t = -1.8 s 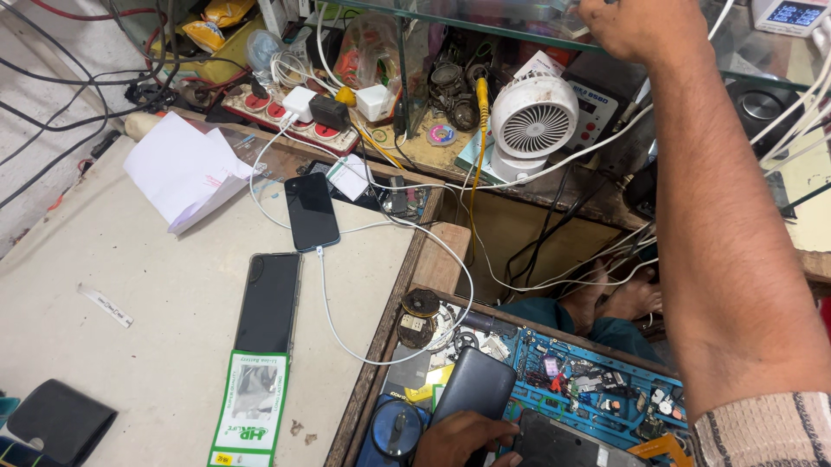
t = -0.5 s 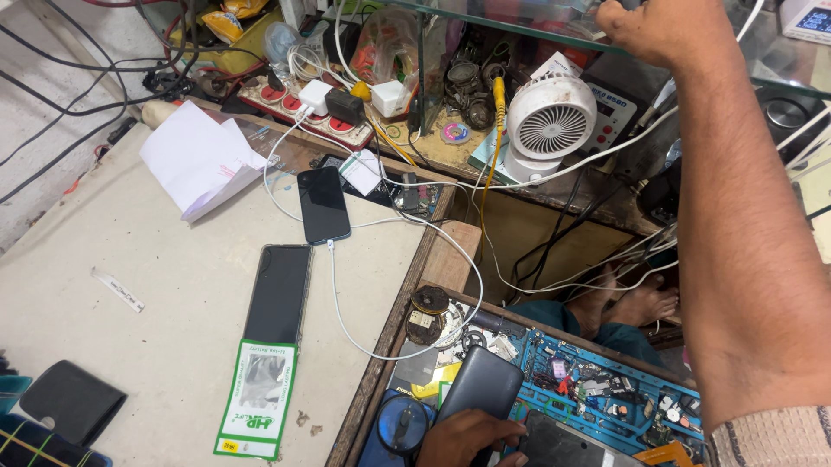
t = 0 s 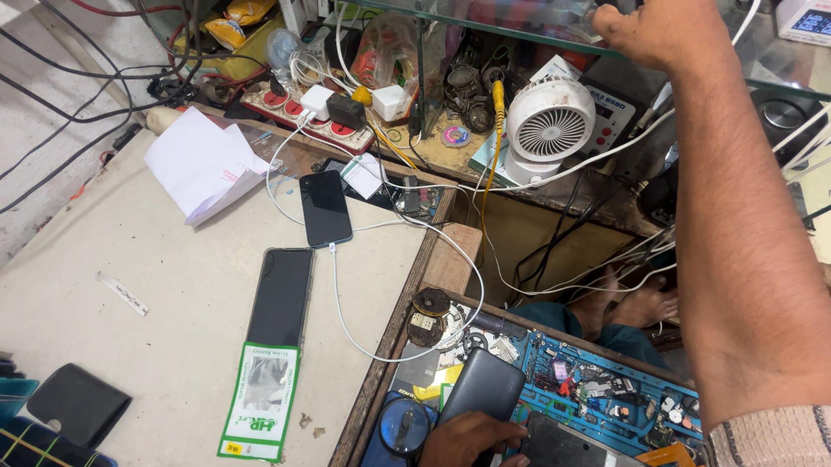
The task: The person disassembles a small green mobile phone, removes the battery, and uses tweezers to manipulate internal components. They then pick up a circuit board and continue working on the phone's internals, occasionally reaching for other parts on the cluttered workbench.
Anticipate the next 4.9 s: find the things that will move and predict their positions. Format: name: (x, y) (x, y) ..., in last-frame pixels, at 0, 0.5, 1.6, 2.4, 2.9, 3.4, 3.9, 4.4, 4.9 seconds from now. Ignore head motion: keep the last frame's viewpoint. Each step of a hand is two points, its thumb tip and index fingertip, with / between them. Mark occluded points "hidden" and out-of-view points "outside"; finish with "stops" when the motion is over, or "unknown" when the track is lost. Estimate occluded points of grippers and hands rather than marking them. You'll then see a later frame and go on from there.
left hand: (524, 461)/(519, 433) (524, 461)/(519, 433) (524, 461)/(520, 434) (523, 460)/(519, 436) outside/(520, 442) outside/(556, 446) outside outside outside
right hand: (602, 20)/(625, 0) (602, 21)/(626, 2) (604, 13)/(623, 2) (598, 20)/outside (591, 67)/(621, 45) (742, 405)/(776, 368) outside outside outside

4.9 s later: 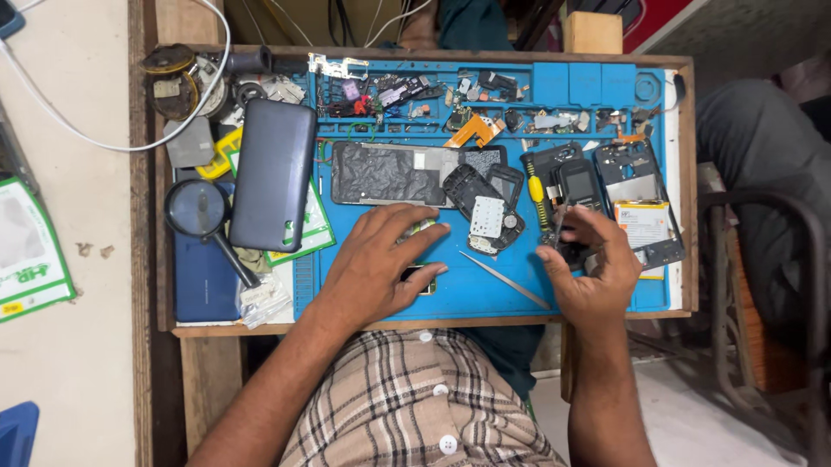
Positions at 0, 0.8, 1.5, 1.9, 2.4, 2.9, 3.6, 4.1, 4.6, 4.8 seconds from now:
green phone circuit board with screen: (419, 279) (419, 279) (419, 279) (416, 278) (418, 284) (408, 292) (461, 218) (471, 224) (487, 242) (489, 243)
metal keypad grid frame: (560, 226) (606, 242) (454, 344) (456, 314) (452, 330) stops
white keypad membrane: (487, 217) (487, 217) (487, 217) (487, 217) (487, 217) (508, 216) (564, 201) (549, 221) (514, 256) (516, 261)
left hand: (444, 273)/(446, 230) (437, 271)/(438, 233) (424, 288)/(433, 249) (401, 308)/(415, 254) (405, 323)/(418, 264) (395, 309)/(407, 273) (450, 236)/(446, 196) (469, 253)/(471, 211) (478, 260)/(484, 259) (482, 262)/(484, 264)
right hand: (537, 247)/(581, 209) (580, 222)/(624, 197) (489, 323)/(479, 280) (502, 309)/(490, 271) (484, 297)/(500, 254) (494, 240)/(514, 230) (589, 210)/(584, 208) (570, 232)/(572, 223) (516, 274)/(531, 271) (533, 254)/(553, 257)

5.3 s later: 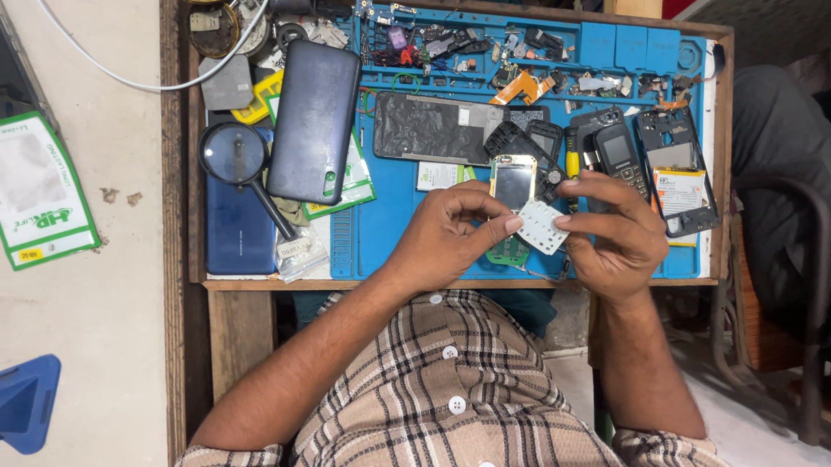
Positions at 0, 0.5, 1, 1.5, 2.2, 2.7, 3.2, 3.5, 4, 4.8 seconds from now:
green phone circuit board with screen: (512, 208) (500, 184) (503, 184) (501, 184) (500, 185) (498, 184) (498, 184) (499, 185) (496, 185) (490, 186)
white keypad membrane: (541, 226) (552, 221) (517, 210) (506, 207) (501, 210) (500, 210) (501, 208) stops
left hand: (517, 225)/(514, 226) (490, 225)/(503, 150) (486, 223)/(476, 128) (488, 225)/(481, 132) (491, 219)/(477, 133) (489, 214)/(473, 133) (489, 212)/(472, 134) (489, 213)/(472, 135) (488, 210)/(468, 133) (485, 210)/(463, 136)
right hand: (557, 223)/(564, 218) (564, 219)/(566, 198) (533, 210)/(543, 190) (523, 210)/(530, 193) (516, 210)/(522, 192) (516, 213)/(529, 192) (520, 212)/(528, 194) (518, 211)/(527, 194) (517, 212)/(526, 188) (501, 223)/(514, 190)

